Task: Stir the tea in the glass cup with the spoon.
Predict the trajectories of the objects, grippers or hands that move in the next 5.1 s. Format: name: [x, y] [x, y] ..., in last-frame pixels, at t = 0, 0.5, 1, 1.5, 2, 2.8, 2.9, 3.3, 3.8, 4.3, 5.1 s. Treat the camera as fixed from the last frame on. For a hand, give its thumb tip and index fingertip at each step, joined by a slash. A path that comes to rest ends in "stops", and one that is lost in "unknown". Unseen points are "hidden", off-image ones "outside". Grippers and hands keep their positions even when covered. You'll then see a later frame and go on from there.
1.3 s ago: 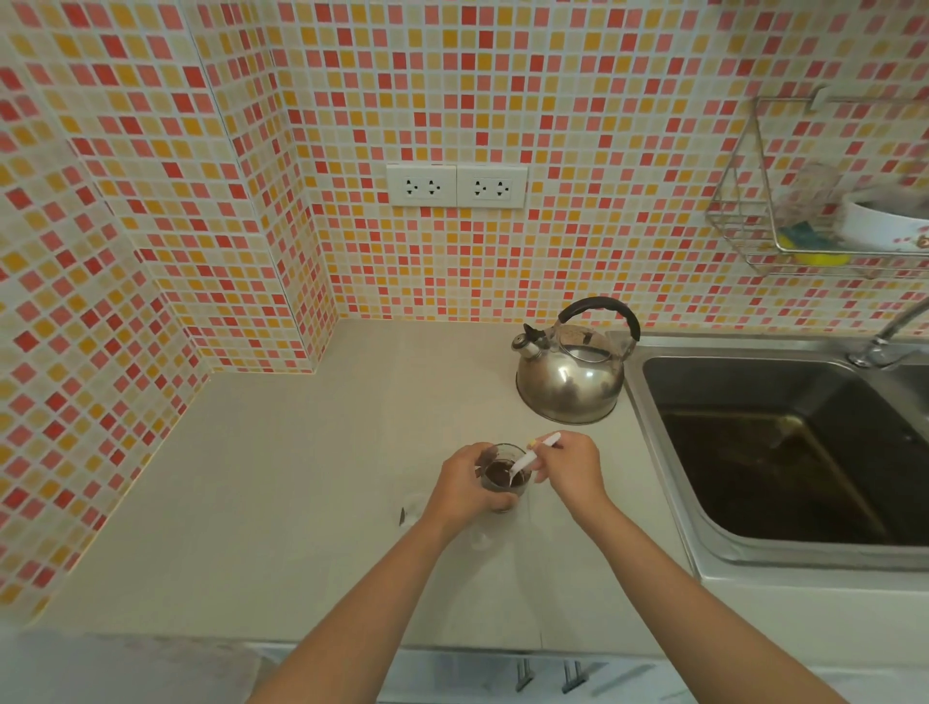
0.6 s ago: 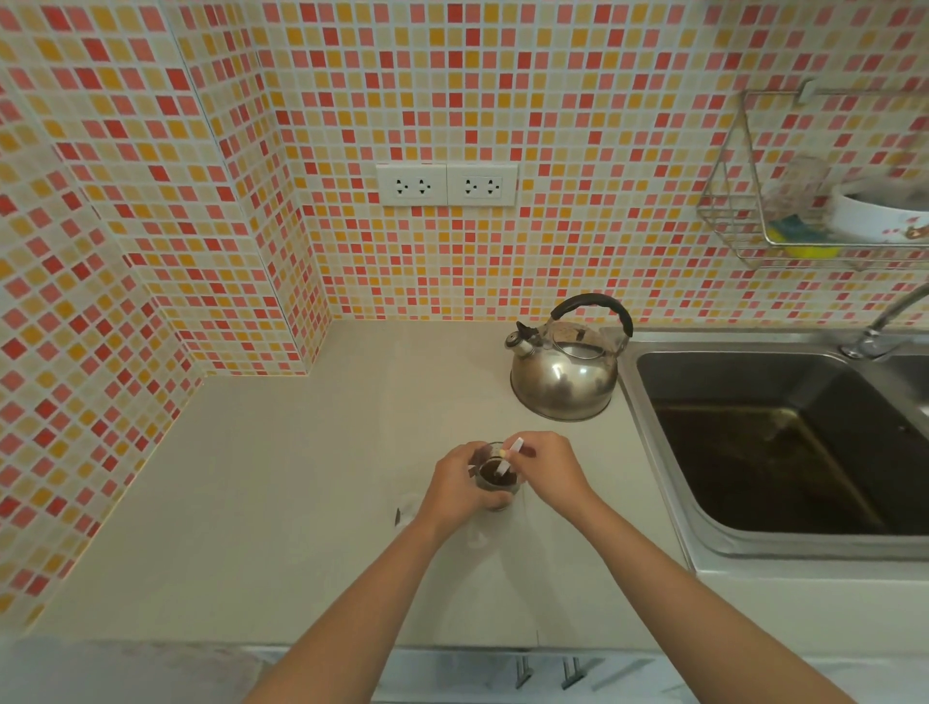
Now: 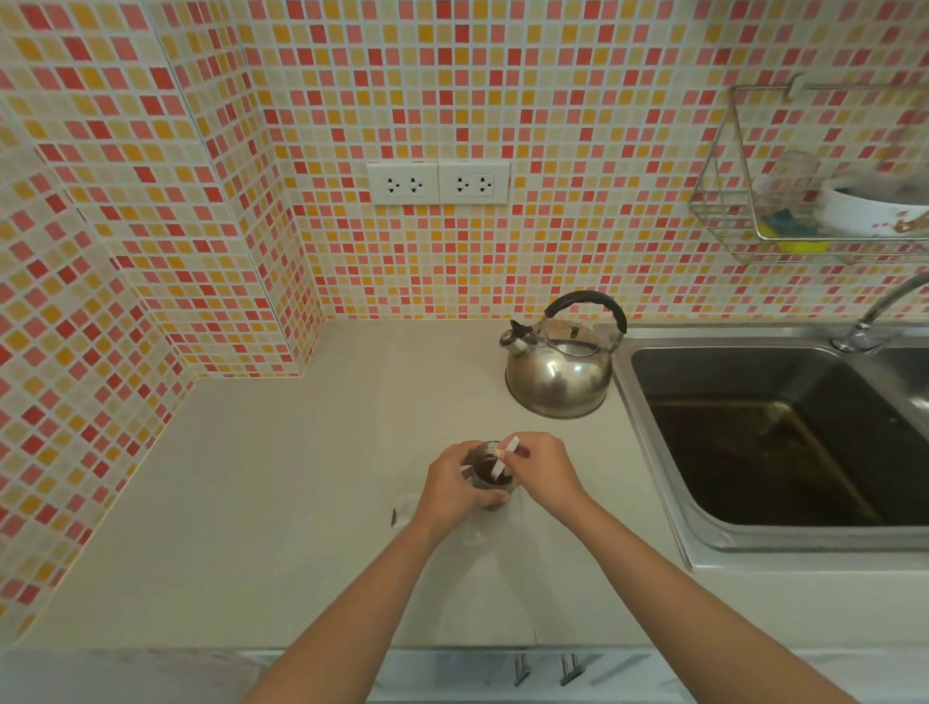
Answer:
white plastic spoon: [501, 463] [511, 460] [501, 460] [504, 463] [501, 458] [516, 446] [517, 443] [507, 463] [497, 462] stops
right hand: [503, 449]/[496, 463] [514, 444]/[508, 451] [503, 444]/[496, 456] [506, 445]/[501, 458] [503, 442]/[495, 453] [525, 429]/[522, 436] [526, 424]/[524, 429] [513, 450]/[506, 465] [498, 450]/[489, 459] [501, 453]/[497, 465] [501, 442]/[492, 450]

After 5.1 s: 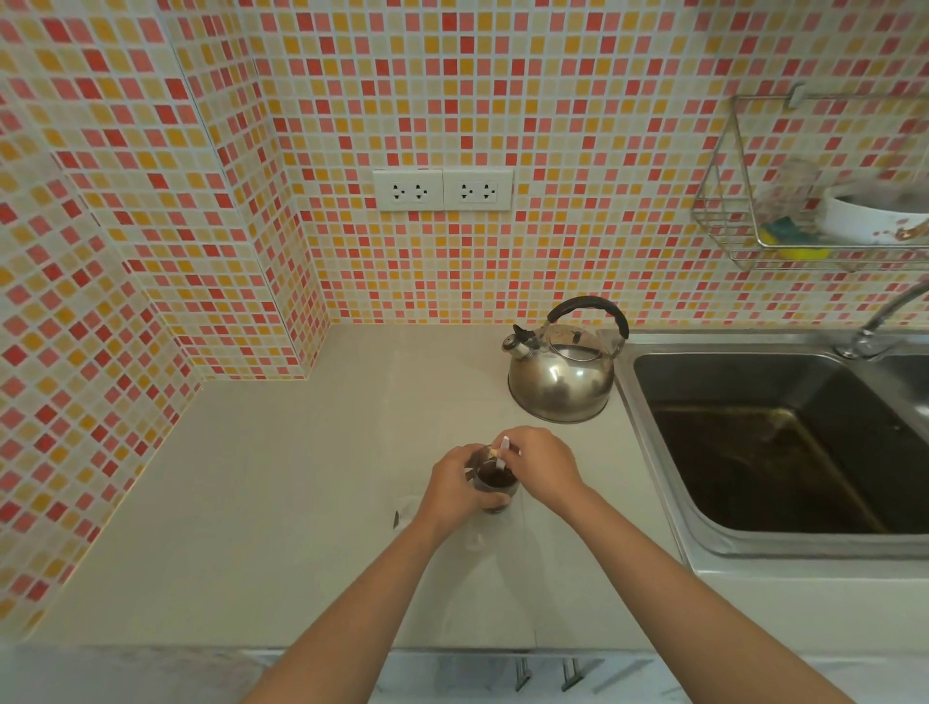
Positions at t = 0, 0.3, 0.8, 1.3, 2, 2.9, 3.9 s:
right hand: [503, 445]/[494, 453] [500, 443]/[493, 453] [518, 447]/[513, 458] [508, 439]/[502, 449] [500, 452]/[491, 463] [505, 448]/[494, 456] [505, 445]/[497, 459]

